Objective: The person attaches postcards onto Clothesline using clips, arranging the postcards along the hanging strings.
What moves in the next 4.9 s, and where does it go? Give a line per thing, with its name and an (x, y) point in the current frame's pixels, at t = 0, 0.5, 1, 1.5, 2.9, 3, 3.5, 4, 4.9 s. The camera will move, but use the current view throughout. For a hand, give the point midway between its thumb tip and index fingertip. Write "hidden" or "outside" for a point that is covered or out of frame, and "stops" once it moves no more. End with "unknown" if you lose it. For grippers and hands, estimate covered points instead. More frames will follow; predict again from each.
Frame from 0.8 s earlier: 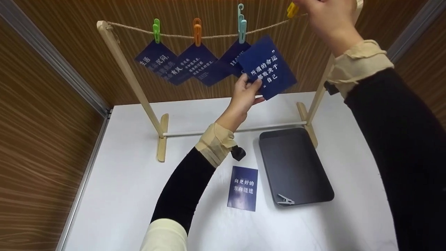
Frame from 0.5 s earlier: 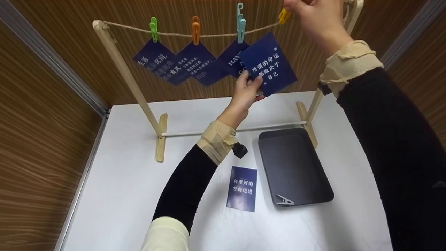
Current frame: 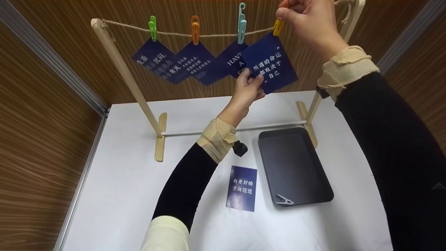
navy postcard with three lines of quoted Chinese text: (269, 63) (270, 63) (272, 63) (275, 56) stops
navy postcard with two lines of Chinese text: (241, 188) (241, 188) (241, 188) (241, 188) (241, 188) (241, 188) (241, 201) (235, 210) (231, 215)
gray clothespin: (284, 200) (284, 200) (284, 200) (284, 200) (284, 200) (284, 200) (284, 208) (283, 209) (288, 211)
left hand: (266, 72) (267, 72) (269, 72) (271, 82) (236, 177) (238, 183) (246, 205) (239, 213) (240, 204)
right hand: (283, 7) (282, 11) (280, 10) (284, 10) (288, 196) (285, 197) (284, 207) (286, 211) (287, 214)

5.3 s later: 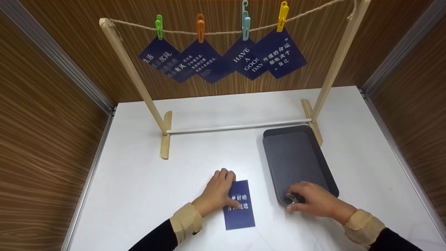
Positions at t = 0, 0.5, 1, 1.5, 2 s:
navy postcard with two lines of Chinese text: (238, 204) (243, 189) (267, 146) (291, 92) (292, 66)
gray clothespin: (292, 199) (304, 184) (328, 107) (329, 27) (326, 5)
left hand: (242, 193) (239, 171) (256, 132) (277, 85) (280, 61)
right hand: (291, 201) (303, 187) (327, 107) (337, 14) outside

